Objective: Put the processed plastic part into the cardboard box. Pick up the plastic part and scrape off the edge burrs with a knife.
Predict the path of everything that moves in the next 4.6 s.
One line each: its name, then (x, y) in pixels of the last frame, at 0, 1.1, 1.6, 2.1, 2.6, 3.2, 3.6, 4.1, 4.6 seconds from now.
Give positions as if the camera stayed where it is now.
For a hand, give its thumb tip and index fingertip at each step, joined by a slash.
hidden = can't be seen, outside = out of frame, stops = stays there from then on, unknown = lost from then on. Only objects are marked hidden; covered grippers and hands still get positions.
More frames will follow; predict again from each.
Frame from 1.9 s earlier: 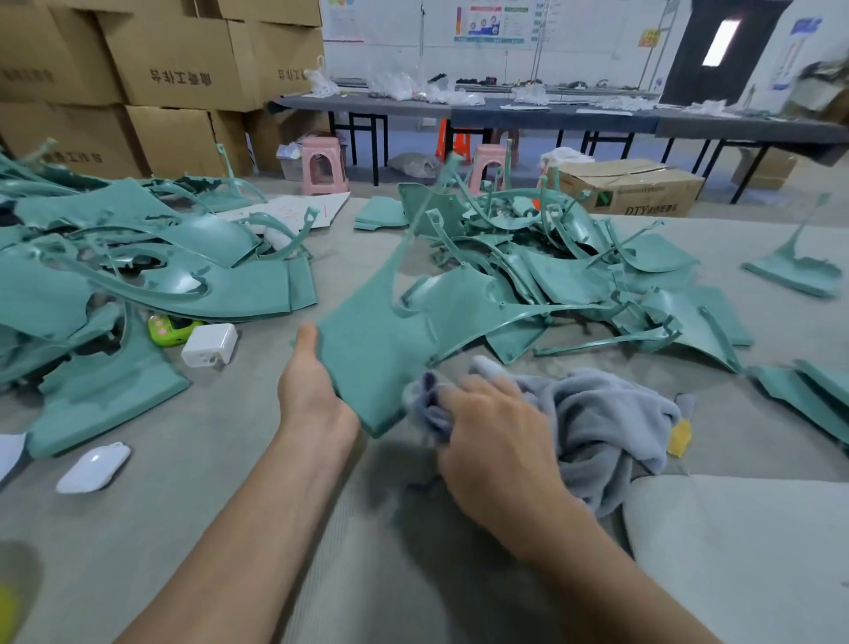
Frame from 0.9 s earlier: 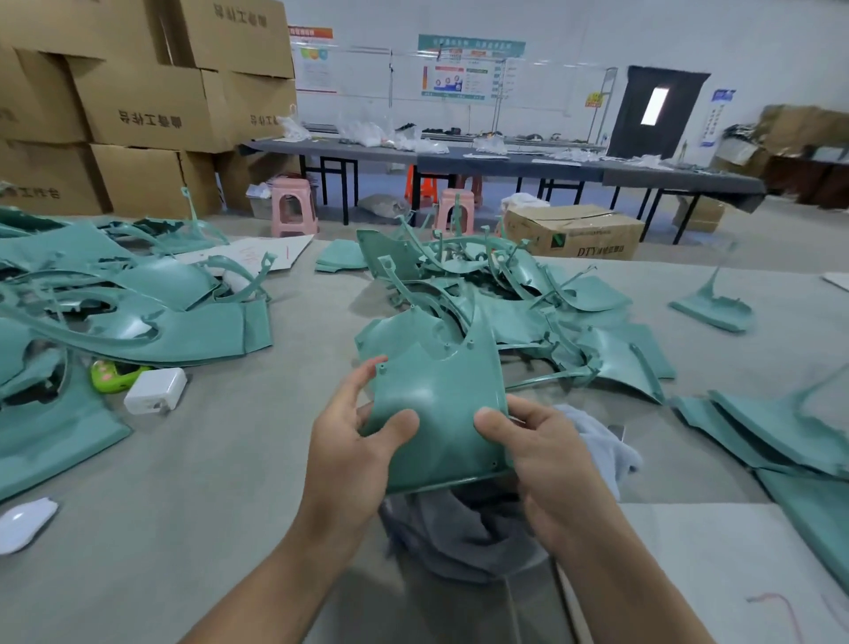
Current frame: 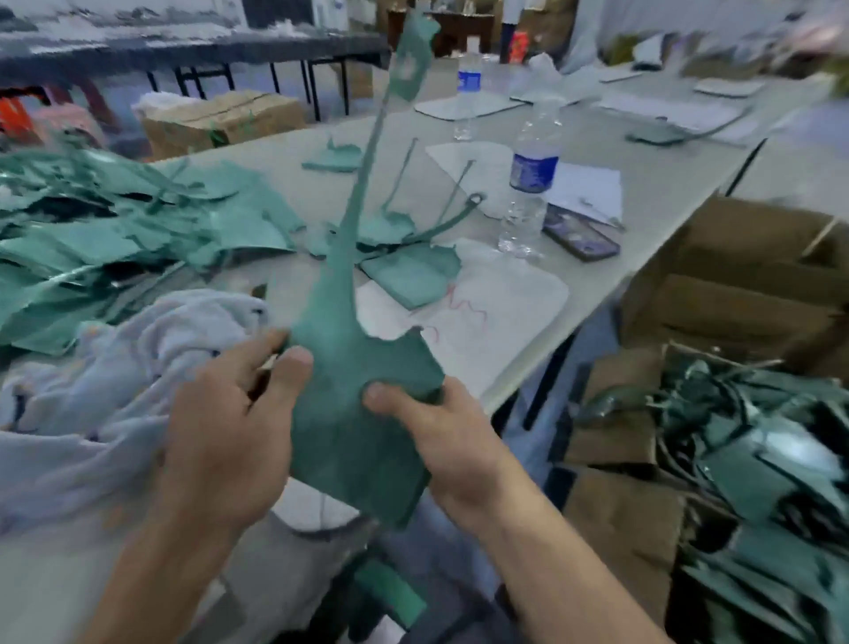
green plastic part with long arm: (358, 398) outside outside hidden hidden hidden hidden hidden hidden
green plastic part with long arm: (46, 316) (46, 316) (46, 316) (46, 316) (46, 316) (34, 341) outside outside outside
gray-blue cloth: (113, 398) (113, 398) (113, 398) (113, 398) (113, 398) (113, 398) (113, 398) (113, 398) (10, 399)
left hand: (293, 340)/(328, 339) (734, 643)/(721, 605) (682, 584)/(697, 561) (598, 414)/(601, 427) (234, 303)/(262, 300) outside outside outside outside
right hand: (366, 394)/(354, 385) outside (673, 639)/(675, 591) (593, 437)/(573, 423) (239, 314)/(211, 321) (6, 347)/outside outside outside (37, 428)/(21, 430)

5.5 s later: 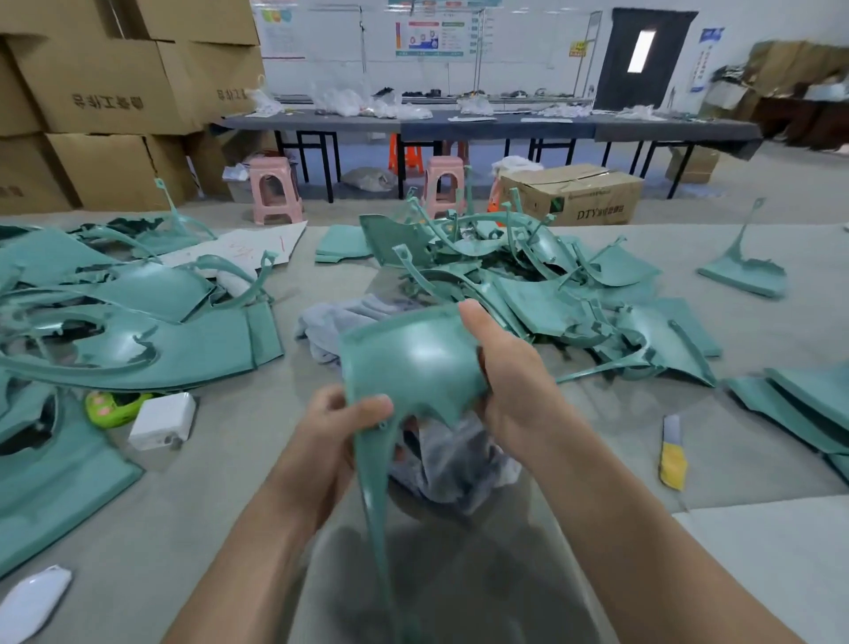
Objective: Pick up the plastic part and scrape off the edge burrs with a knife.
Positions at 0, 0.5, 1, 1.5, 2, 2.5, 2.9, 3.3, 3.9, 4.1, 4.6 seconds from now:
green plastic part with long arm: (411, 365) (539, 304) (496, 383) (521, 393) (441, 394) (415, 405) (428, 414) (427, 413) (439, 418) (442, 427) (440, 449)
yellow-handled knife: (673, 455) (673, 455) (673, 455) (673, 455) (673, 455) (671, 448) (685, 432) (486, 414) (529, 381) (505, 418) (522, 414)
left hand: (398, 410)/(405, 392) (370, 388)/(360, 351) (479, 436)/(394, 339) (430, 418)/(410, 382) (441, 439)/(441, 415) (400, 424)/(423, 362) (418, 435)/(429, 382) (408, 453)/(404, 384) (388, 456)/(411, 384) (391, 458)/(418, 386) (391, 498)/(423, 410)
right hand: (451, 313)/(432, 326) (570, 314)/(594, 290) (523, 432)/(530, 413) (515, 426)/(523, 438) (506, 458)/(504, 424) (637, 453)/(678, 478) (684, 445)/(686, 486) (497, 423)/(509, 440) (534, 388)/(540, 413) (510, 426)/(522, 443) (524, 423)/(538, 448)

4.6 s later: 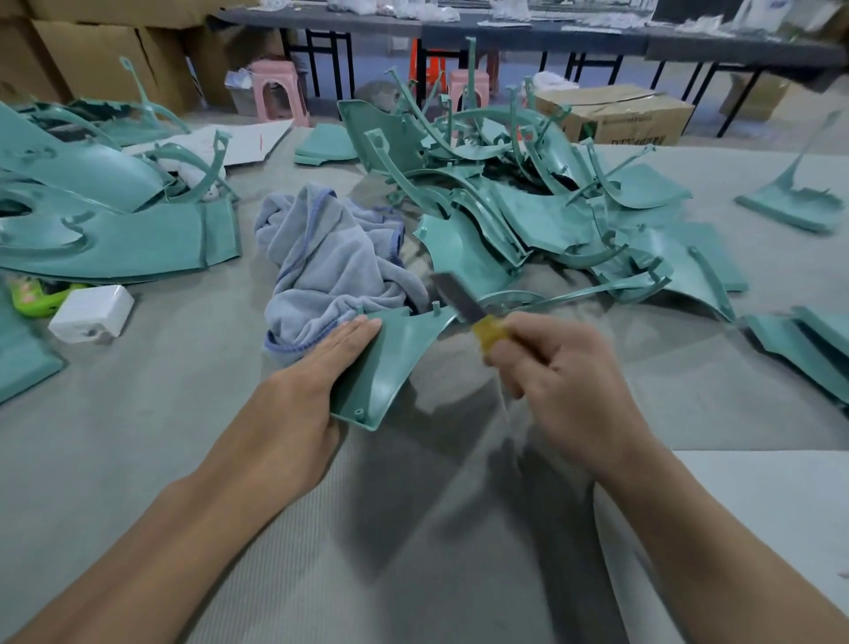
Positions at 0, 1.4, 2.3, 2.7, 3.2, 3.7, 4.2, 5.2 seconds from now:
green plastic part with long arm: (387, 363) (382, 358) (385, 359) (364, 346) (349, 354) (360, 377) (364, 386) (361, 386)
yellow-handled knife: (484, 327) (511, 319) (437, 376) (451, 340) (467, 329) (528, 298) (492, 323) (459, 368)
left hand: (335, 413)/(375, 319) (338, 394)/(378, 318) (330, 385)/(374, 308) (363, 360)/(372, 306) (334, 340)/(349, 342) (347, 363)/(361, 362) (355, 378)/(367, 371) (348, 367)/(360, 363)
right hand: (488, 339)/(501, 369) (513, 328)/(512, 366) (457, 370)/(482, 400) (466, 358)/(477, 388) (482, 342)/(478, 375) (536, 319)/(541, 344) (509, 336)/(518, 374) (477, 380)/(480, 390)

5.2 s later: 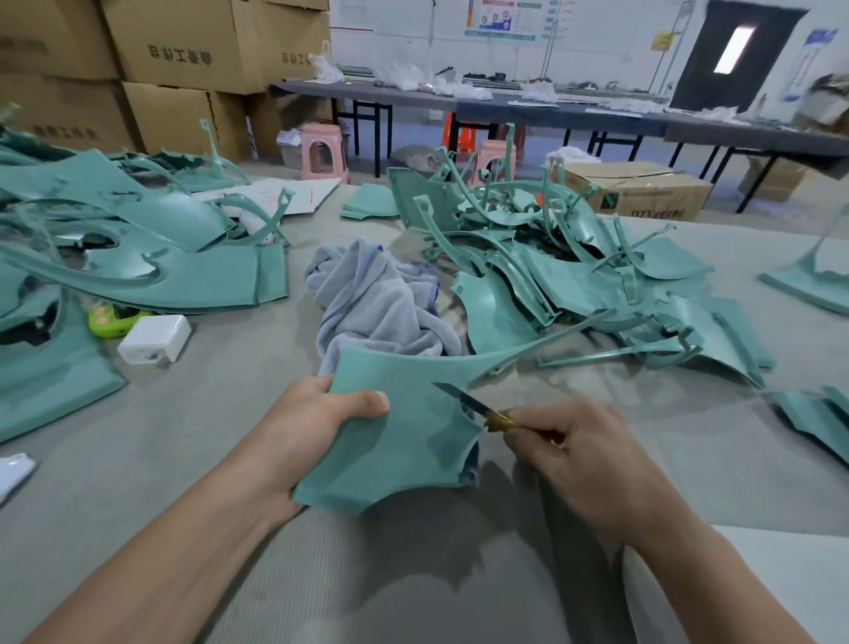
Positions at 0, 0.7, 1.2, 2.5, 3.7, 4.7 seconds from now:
green plastic part with long arm: (395, 428) (396, 432) (391, 417) (379, 381) (473, 398) (419, 375)
yellow-handled knife: (496, 418) (510, 440) (491, 450) (480, 396) (533, 361) (470, 385)
left hand: (386, 408)/(396, 406) (387, 415)/(397, 412) (382, 400)/(390, 401) (354, 367)/(371, 371) (377, 425)/(376, 305) (415, 382)/(426, 396)
right hand: (507, 432)/(509, 443) (519, 441)/(498, 439) (501, 451)/(485, 458) (488, 415)/(487, 439) (516, 378)/(500, 391) (475, 408)/(482, 444)

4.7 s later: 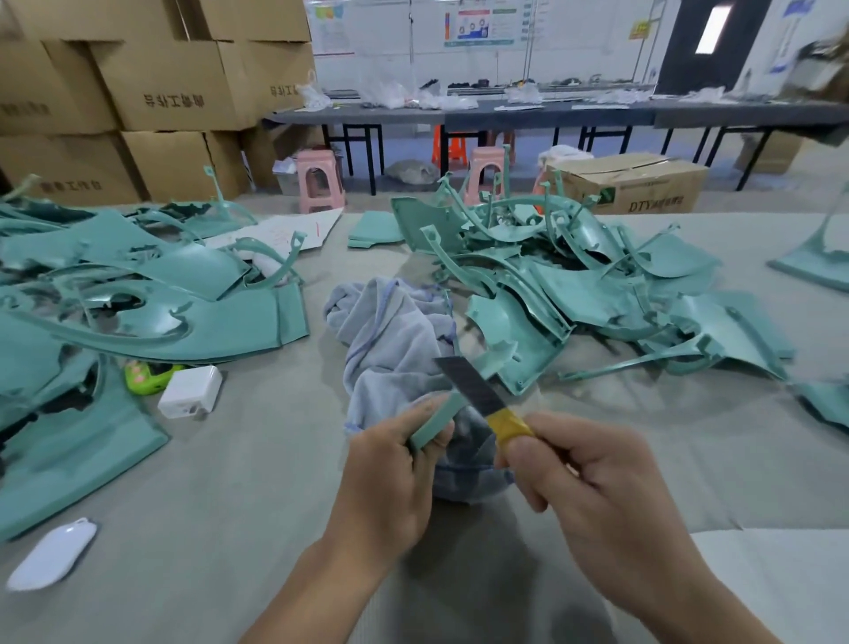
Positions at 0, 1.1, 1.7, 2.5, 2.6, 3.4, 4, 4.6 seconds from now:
green plastic part with long arm: (448, 409) (445, 414) (435, 417) (441, 415) (451, 408) (443, 411) (443, 420) (463, 389)
yellow-handled knife: (501, 420) (526, 406) (482, 441) (541, 407) (467, 454) (554, 403) (608, 417) (594, 436)
left hand: (445, 415)/(458, 430) (410, 479)/(453, 393) (443, 421)/(444, 411) (449, 413)/(450, 408) (446, 416)/(441, 418) (445, 413)/(447, 410) (429, 435)/(447, 405) (447, 497)/(480, 403)
right hand: (510, 443)/(519, 475) (522, 423)/(509, 445) (488, 459)/(487, 489) (538, 422)/(540, 459) (471, 472)/(496, 500) (552, 415)/(547, 452) (631, 379)/(626, 395) (506, 413)/(489, 425)

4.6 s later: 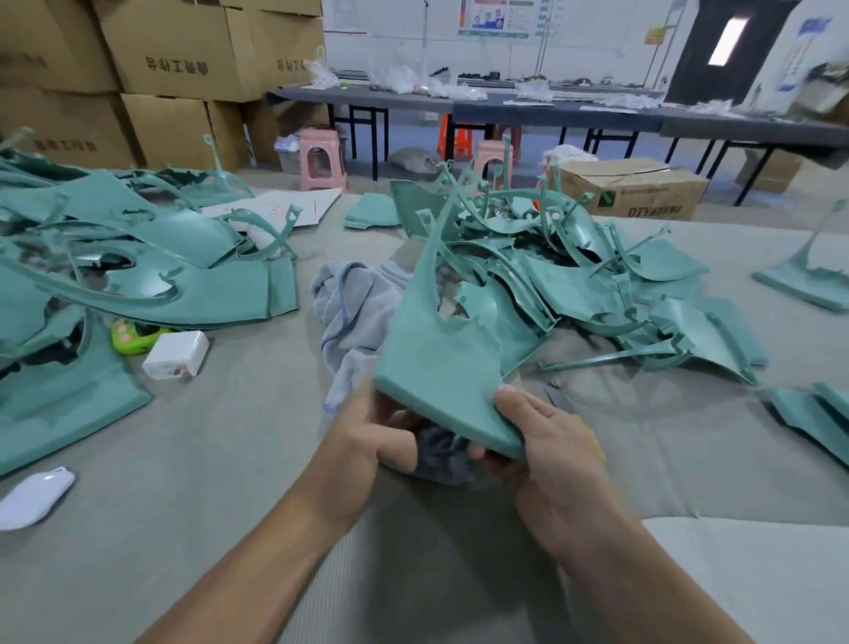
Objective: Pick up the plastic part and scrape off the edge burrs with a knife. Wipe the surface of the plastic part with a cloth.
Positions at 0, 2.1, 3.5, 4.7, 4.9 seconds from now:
green plastic part with long arm: (444, 365) (331, 340) (340, 350) (392, 393) (393, 356)
gray-blue cloth: (365, 332) (405, 407) (419, 360) (465, 387) (467, 370)
left hand: (420, 465)/(458, 379) (346, 394)/(326, 415) (345, 382)/(369, 362) (394, 351)/(413, 385) (411, 370)/(429, 372)
right hand: (484, 393)/(467, 403) (400, 342)/(391, 348) (365, 332)/(351, 304) (460, 376)/(446, 377) (444, 353)/(468, 298)

